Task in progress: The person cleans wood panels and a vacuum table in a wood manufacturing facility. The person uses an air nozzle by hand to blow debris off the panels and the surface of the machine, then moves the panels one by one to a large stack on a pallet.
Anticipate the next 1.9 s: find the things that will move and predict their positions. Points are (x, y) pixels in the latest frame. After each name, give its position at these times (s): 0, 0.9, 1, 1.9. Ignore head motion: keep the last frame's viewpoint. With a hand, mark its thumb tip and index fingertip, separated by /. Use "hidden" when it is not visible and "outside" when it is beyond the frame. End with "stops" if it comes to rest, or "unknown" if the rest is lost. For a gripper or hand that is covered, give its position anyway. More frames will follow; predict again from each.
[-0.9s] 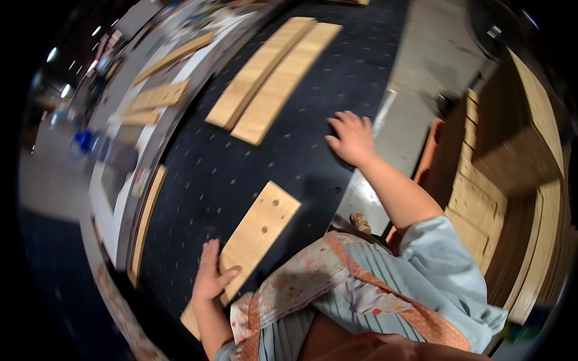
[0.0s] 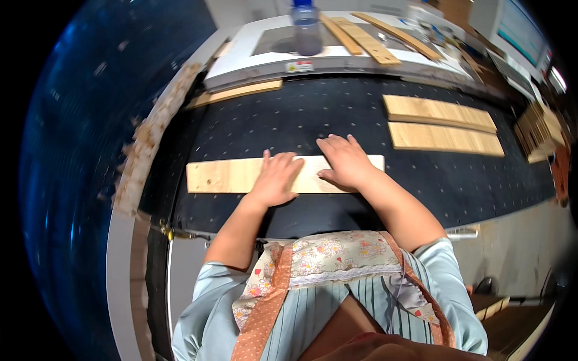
long wood panel with drilled holes: (285, 174) (245, 131) (246, 129) (263, 112)
yellow air nozzle with coiled hose: (168, 232) (168, 232) (168, 232) (251, 249)
left hand: (293, 193)/(301, 160) (238, 239)/(225, 218) (215, 240)/(202, 229) (247, 256)/(246, 256)
right hand: (323, 171)/(322, 141) (276, 116)/(274, 114) (276, 115)/(275, 114) (293, 98)/(290, 95)

